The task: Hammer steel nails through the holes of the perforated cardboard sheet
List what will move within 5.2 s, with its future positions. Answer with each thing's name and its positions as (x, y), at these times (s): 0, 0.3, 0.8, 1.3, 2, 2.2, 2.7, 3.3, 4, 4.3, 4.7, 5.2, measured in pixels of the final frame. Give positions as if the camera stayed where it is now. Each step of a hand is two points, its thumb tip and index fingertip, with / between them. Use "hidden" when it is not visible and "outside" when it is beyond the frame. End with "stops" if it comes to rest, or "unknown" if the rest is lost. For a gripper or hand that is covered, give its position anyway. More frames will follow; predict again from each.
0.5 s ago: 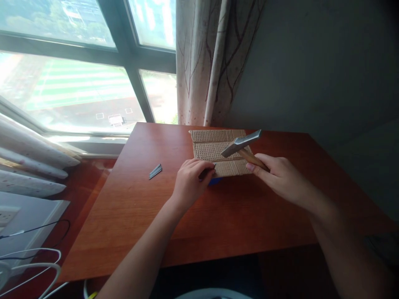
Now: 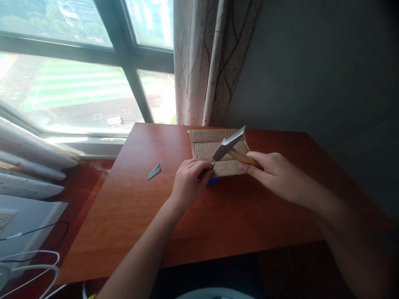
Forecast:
wooden-handled hammer: (248, 161) (246, 164) (248, 165) (246, 167) (245, 167) (242, 169) (242, 169) (250, 164) (301, 156) (303, 157) (302, 158) (305, 161)
left hand: (211, 170)/(212, 170) (211, 170)/(212, 171) (211, 171)/(212, 170) (209, 172)/(212, 169) (209, 174)/(211, 166) (208, 174)/(212, 165) (209, 173)/(212, 165) (208, 173)/(212, 166) (207, 170)/(209, 162) (171, 155)/(169, 150) (152, 168)/(150, 168) (156, 168)/(155, 170)
right hand: (238, 167)/(250, 177) (239, 168)/(250, 179) (240, 169)/(252, 180) (238, 171)/(240, 178) (237, 171)/(246, 181) (236, 172)/(244, 182) (235, 172)/(244, 181) (241, 168)/(250, 177) (284, 146)/(284, 165) (287, 147)/(285, 166) (287, 147)/(287, 171) (292, 151)/(289, 175)

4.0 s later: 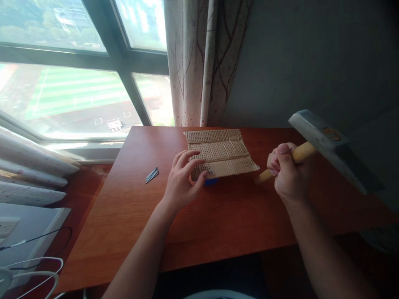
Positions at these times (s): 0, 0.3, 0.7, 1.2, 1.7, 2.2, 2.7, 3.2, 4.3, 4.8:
wooden-handled hammer: (298, 154) (300, 155) (300, 155) (303, 159) (301, 157) (301, 158) (301, 158) (300, 159) (304, 161) (305, 161)
steel nail: hidden hidden hidden hidden (153, 174) (154, 173) (166, 178) (202, 163) (207, 167) (207, 168)
left hand: (204, 171)/(206, 164) (168, 157)/(166, 153) (150, 171)/(149, 171) (154, 172)/(153, 173) (157, 174)/(154, 176) (156, 174)/(154, 175) (166, 178)/(164, 179) (202, 167)/(201, 163) (205, 169)/(205, 167) (205, 170)/(205, 168)
right hand: (280, 144)/(281, 163) (283, 146)/(283, 165) (284, 145)/(285, 170) (288, 149)/(287, 173) (285, 149)/(287, 172) (285, 148)/(286, 172) (284, 148)/(286, 172) (286, 150)/(286, 174) (286, 150)/(289, 174) (286, 151)/(289, 174)

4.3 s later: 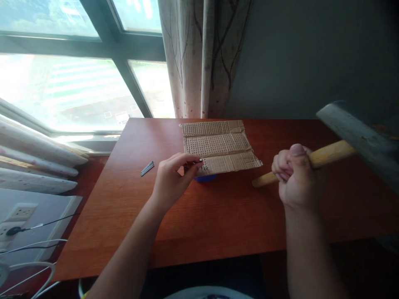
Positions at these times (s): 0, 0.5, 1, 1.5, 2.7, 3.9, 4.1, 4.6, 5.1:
wooden-handled hammer: (316, 159) (316, 159) (276, 156) (245, 153) (238, 159) (234, 163) (235, 162) (235, 167) (286, 145)

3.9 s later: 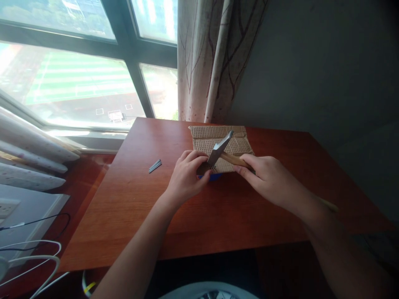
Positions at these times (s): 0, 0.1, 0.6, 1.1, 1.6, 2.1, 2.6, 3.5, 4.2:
wooden-handled hammer: (241, 163) (241, 162) (241, 167) (286, 149) (309, 152) (306, 158) (299, 158) (308, 159) (309, 160)
steel nail: hidden hidden hidden hidden hidden hidden (156, 164) (187, 161) (209, 162)
left hand: (209, 170)/(212, 163) (209, 170)/(212, 163) (208, 171)/(211, 164) (210, 170)/(213, 163) (205, 164)/(208, 159) (155, 159)/(153, 160) (157, 166)/(156, 167) (188, 162)/(185, 162) (207, 165)/(207, 163)
right hand: (236, 167)/(243, 175) (236, 167)/(242, 174) (235, 170)/(243, 177) (269, 145)/(272, 156) (294, 141)/(292, 162) (289, 148)/(289, 171) (281, 151)/(284, 173) (291, 149)/(293, 172) (292, 150)/(294, 174)

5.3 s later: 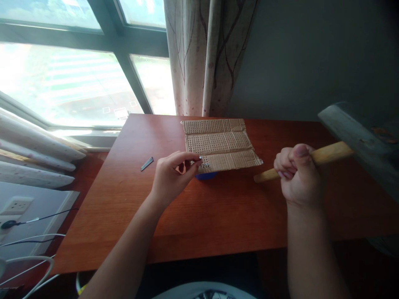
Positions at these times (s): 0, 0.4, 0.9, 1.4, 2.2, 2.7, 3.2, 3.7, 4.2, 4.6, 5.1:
wooden-handled hammer: (318, 156) (317, 156) (301, 156) (251, 161) (239, 153) (235, 157) (236, 156) (234, 158) (233, 159) (230, 162) (261, 148)
right hand: (297, 146)/(298, 173) (296, 145)/(297, 172) (277, 149)/(282, 174) (240, 166)/(247, 176) (227, 158)/(245, 171) (226, 160)/(242, 172) (227, 159)/(245, 172) (225, 162)/(241, 173) (224, 163)/(236, 173) (222, 165)/(234, 174) (244, 150)/(252, 158)

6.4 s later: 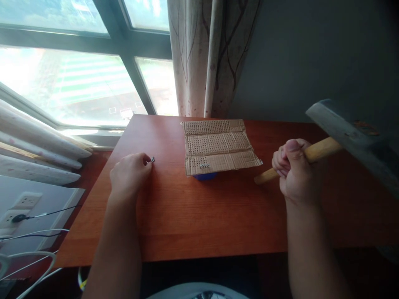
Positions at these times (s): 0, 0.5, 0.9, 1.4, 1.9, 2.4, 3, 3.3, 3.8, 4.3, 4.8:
wooden-handled hammer: (312, 152) (320, 154) (318, 155) (319, 155) (319, 155) (321, 155) (321, 155) (320, 156) (261, 160) (238, 154) (230, 156)
steel nail: (152, 162) (156, 164) (166, 153) (183, 153) (194, 160) (197, 161) (197, 161) (198, 162) stops
left hand: (153, 164)/(151, 164) (157, 165)/(154, 166) (168, 155)/(166, 155) (183, 156)/(182, 152) (194, 163)/(193, 161) (196, 164)/(196, 163) (195, 164)/(195, 163) (195, 165)/(196, 165) stops
right hand: (288, 140)/(290, 161) (296, 139)/(297, 162) (294, 140)/(296, 164) (295, 142)/(296, 163) (295, 141)/(298, 165) (300, 140)/(298, 163) (301, 141)/(298, 164) (295, 141)/(296, 164) (244, 161)/(249, 165) (227, 158)/(244, 171) (221, 161)/(237, 174)

